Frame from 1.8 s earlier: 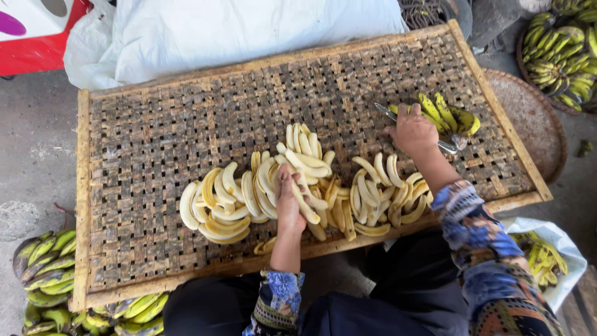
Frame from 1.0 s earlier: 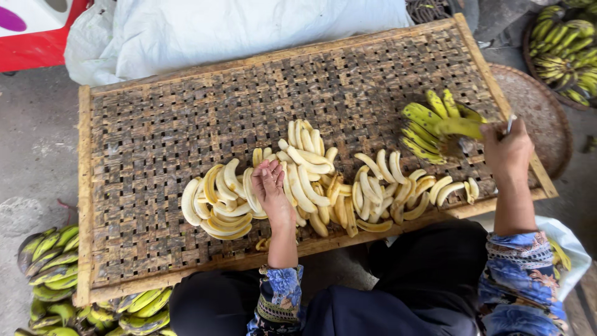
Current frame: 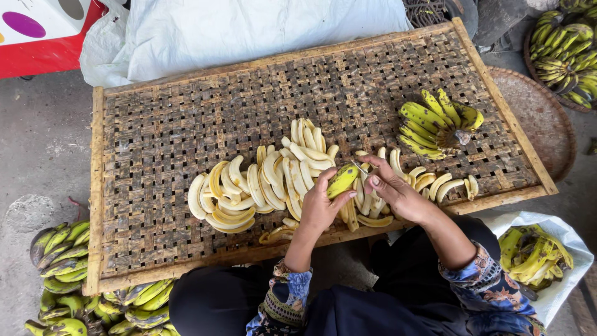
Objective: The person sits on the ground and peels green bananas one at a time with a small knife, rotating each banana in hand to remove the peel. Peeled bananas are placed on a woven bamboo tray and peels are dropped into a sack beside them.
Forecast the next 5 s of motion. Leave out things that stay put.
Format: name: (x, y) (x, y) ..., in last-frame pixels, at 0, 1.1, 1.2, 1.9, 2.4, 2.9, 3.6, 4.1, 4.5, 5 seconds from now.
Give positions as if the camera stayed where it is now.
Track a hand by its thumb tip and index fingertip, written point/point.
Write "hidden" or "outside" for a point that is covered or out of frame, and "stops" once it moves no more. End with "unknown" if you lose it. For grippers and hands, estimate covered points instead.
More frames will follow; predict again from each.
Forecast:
small knife: (366, 173) (380, 191) (393, 185) (378, 189) (368, 191) (388, 183) outside (585, 242) (432, 243) (365, 245)
single banana: (343, 180) (344, 189) (333, 188) (342, 190) (343, 198) (349, 201) (316, 196) (325, 200) (328, 199) (322, 197)
banana peel: hidden (359, 180) (361, 171) (354, 183) (348, 190) (367, 189) outside (526, 247) stops
left hand: (355, 193)/(335, 168) (348, 193)/(344, 177) (345, 193)/(334, 173) (325, 187)/(334, 173) (330, 183)/(331, 174) (357, 202)/(349, 172) (308, 170)/(322, 161) (306, 178)/(319, 166) (306, 176)/(316, 167) (302, 176)/(303, 168)
right hand: (372, 180)/(361, 161) (378, 167)/(374, 180) (397, 156)/(392, 170) (346, 195)/(358, 182) (354, 187)/(355, 184) (374, 177)/(373, 176) (592, 214)/outside (563, 227)/(593, 233) (457, 219)/(433, 201) (386, 235)/(355, 222)

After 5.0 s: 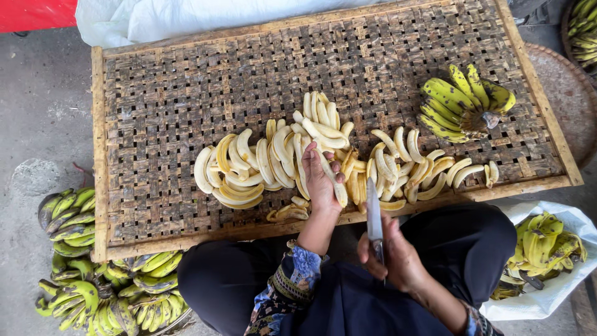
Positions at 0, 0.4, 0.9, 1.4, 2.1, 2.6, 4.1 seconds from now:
small knife: (375, 229) (347, 217) (349, 215) (352, 208) (348, 183) (357, 169) (483, 77)
single banana: (332, 177) (333, 179) (336, 182) (348, 189) (357, 196) (360, 200) (305, 144)
spotted green banana: (447, 95) (447, 95) (447, 95) (447, 95) (447, 95) (447, 95) (471, 93)
left hand: (313, 154)/(313, 145) (312, 156)/(315, 149) (313, 157)/(323, 152) (329, 156)/(340, 155) (343, 163)/(353, 163) (356, 161)/(365, 157) (279, 137)/(283, 130)
right hand: (398, 221)/(365, 205) (351, 226)/(354, 195) (357, 224)/(357, 196) (361, 219)/(364, 193) (365, 196)/(365, 173) (372, 185)/(371, 161) (464, 88)/(481, 66)

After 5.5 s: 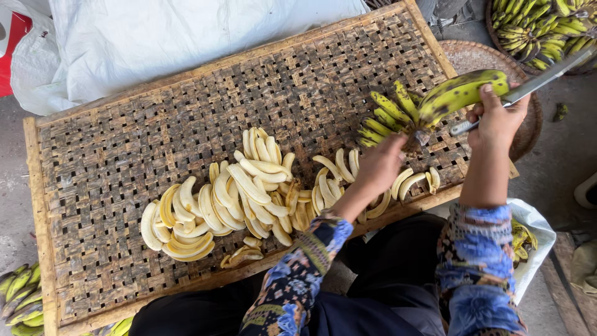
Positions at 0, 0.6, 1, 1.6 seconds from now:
small knife: (522, 91) (306, 180) (297, 188) (291, 201)
spotted green banana: (462, 93) (295, 185) (290, 194) (290, 198)
left hand: (400, 153)/(404, 133) (307, 202)/(287, 171) (313, 208)/(281, 173) (307, 206)/(279, 174)
right hand: (487, 79)/(511, 76) (314, 192)/(310, 162) (313, 198)/(305, 169) (306, 209)/(311, 188)

